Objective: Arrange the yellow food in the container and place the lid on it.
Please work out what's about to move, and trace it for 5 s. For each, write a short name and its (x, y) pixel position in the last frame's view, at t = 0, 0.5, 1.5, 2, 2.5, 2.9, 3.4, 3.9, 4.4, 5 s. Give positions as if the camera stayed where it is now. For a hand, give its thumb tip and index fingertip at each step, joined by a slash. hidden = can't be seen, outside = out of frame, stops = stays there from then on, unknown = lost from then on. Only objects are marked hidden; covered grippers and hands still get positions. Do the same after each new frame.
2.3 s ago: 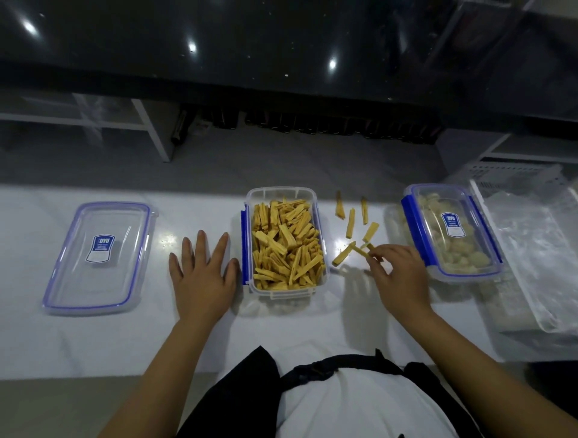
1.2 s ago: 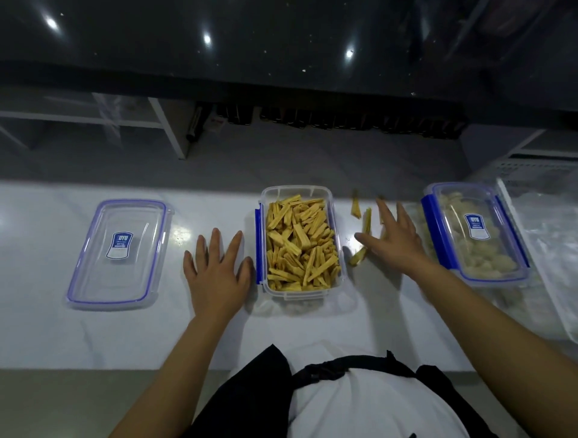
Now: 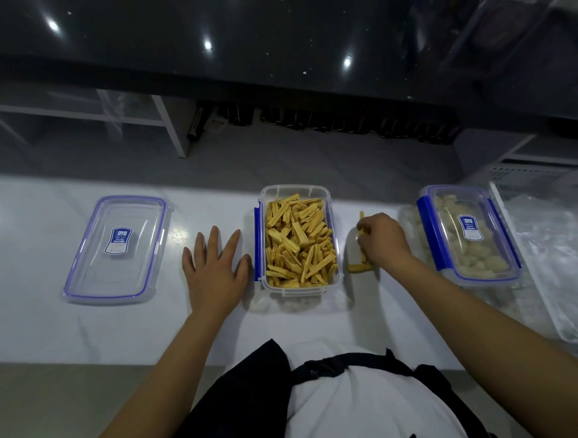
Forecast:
clear lid with blue rim: (117, 248) (117, 248) (117, 248) (117, 248) (117, 248) (117, 248) (132, 243) (265, 215) (284, 267) (287, 254)
small bunch of yellow food sticks: (363, 228) (327, 210) hidden hidden hidden hidden hidden hidden hidden hidden
pair of yellow food sticks: (359, 267) (359, 267) (359, 267) (370, 256) (318, 257) hidden hidden hidden hidden hidden
left hand: (244, 256)/(232, 233) (244, 256)/(232, 233) (324, 255)/(314, 214) (315, 254)/(308, 217) (222, 272)/(200, 240) (164, 272)/(105, 245) (169, 268)/(114, 228) (304, 259)/(239, 194) (280, 253)/(269, 219) (274, 240)/(251, 201)
right hand: (366, 236)/(359, 227) (336, 203)/(333, 186) (364, 279)/(364, 260) (373, 266)/(372, 264) (327, 260)/(319, 247) (286, 275)/(286, 234) (279, 273)/(280, 228) (310, 235)/(318, 198) (322, 247)/(317, 222) (317, 261)/(314, 229)

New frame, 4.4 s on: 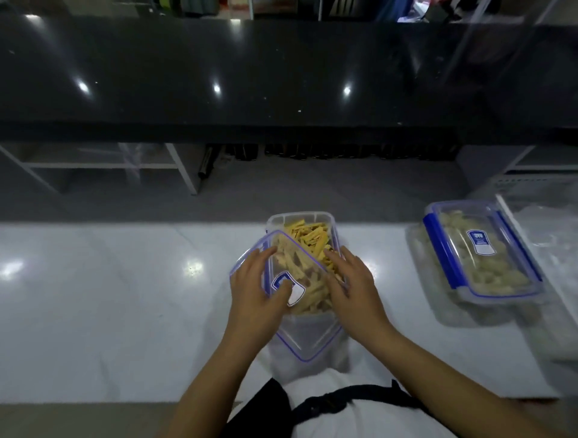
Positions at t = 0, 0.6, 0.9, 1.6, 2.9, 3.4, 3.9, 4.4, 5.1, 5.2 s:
clear container of yellow food sticks: (304, 262) (304, 262) (304, 262) (304, 262) (328, 279) (329, 277) (346, 274) (363, 265) (356, 265) (355, 268)
clear lid with blue rim: (291, 294) (292, 281) (304, 259) (303, 265) (328, 272) (329, 272) (350, 267) (374, 257) (364, 257) (362, 261)
left hand: (287, 280)/(275, 247) (281, 268)/(257, 231) (284, 247)/(278, 216) (281, 272)/(256, 246) (301, 276)/(289, 251) (301, 276)/(288, 251) (319, 271)/(306, 247) (330, 265)/(314, 243) (332, 267)/(325, 258) (331, 269)/(328, 256)
right hand: (328, 272)/(322, 247) (325, 285)/(318, 254) (331, 272)/(332, 242) (310, 282)/(325, 243) (352, 269)/(358, 258) (356, 267)/(360, 247) (371, 277)/(382, 246) (383, 272)/(400, 241) (383, 276)/(382, 269) (382, 280)/(385, 271)

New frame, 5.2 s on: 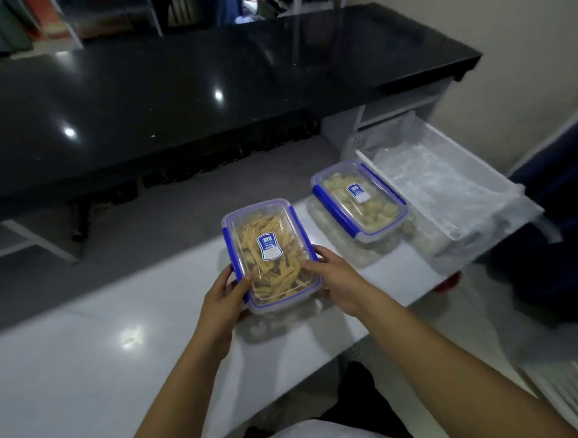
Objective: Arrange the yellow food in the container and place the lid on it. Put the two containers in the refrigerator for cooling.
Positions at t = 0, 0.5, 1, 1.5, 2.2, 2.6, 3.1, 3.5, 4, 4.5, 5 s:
clear container of yellow food sticks: (271, 259) (503, 370) outside outside outside outside outside hidden hidden hidden hidden
clear lid with blue rim: (270, 252) (512, 362) outside outside outside outside outside hidden hidden hidden hidden
left hand: (249, 270)/(244, 260) (464, 360)/(448, 314) outside outside outside outside outside unknown
right hand: (297, 259)/(298, 250) outside/(566, 402) outside outside outside outside outside unknown

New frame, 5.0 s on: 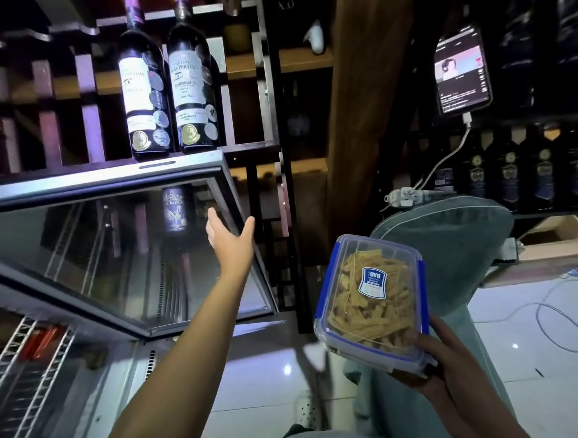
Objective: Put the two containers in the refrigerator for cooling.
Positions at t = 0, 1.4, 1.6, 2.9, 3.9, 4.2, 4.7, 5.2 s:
clear container of yellow food sticks: (373, 302) outside outside outside outside outside stops
clear lid with blue rim: (373, 291) outside outside outside outside outside stops
left hand: (250, 219)/(211, 209) outside outside outside outside outside outside outside
right hand: (409, 341)/(406, 305) outside outside outside outside outside outside outside

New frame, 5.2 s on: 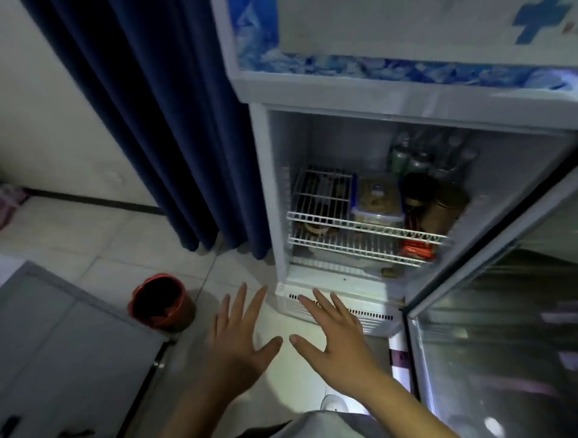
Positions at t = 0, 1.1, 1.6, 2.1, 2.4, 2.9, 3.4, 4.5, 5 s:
lidded container of pale round food: hidden outside outside outside outside outside outside (186, 312) (288, 229)
left hand: (279, 334)/(258, 283) outside outside outside outside outside outside (146, 330)/(164, 278) (263, 244)/(267, 219)
right hand: (292, 332)/(297, 293) outside outside outside outside outside outside (208, 369)/(253, 320) (305, 269)/(328, 241)

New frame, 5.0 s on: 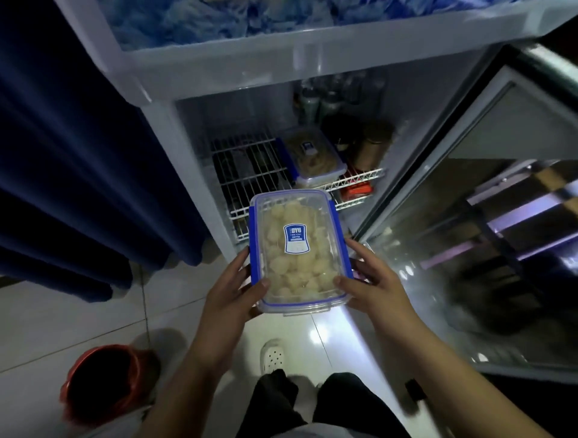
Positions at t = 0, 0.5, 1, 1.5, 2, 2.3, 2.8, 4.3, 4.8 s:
lidded container of pale round food: (297, 250) (300, 229) (272, 200) (265, 180) (256, 167) (256, 168) (259, 173) stops
glass refrigerator door: (488, 226) (488, 226) (488, 226) (488, 226) (488, 226) (488, 226) (488, 226) (515, 262) (478, 293)
left hand: (267, 278)/(251, 245) (285, 260)/(262, 237) (280, 236)/(258, 209) (264, 216)/(268, 191) (260, 208)/(270, 176) (270, 214)/(270, 183) (262, 216)/(270, 181) outside outside
right hand: (335, 283)/(341, 240) (335, 247)/(332, 212) (300, 211)/(296, 189) (295, 184)/(293, 172) (308, 195)/(305, 171) (310, 197)/(306, 171) (312, 200)/(306, 170) outside outside

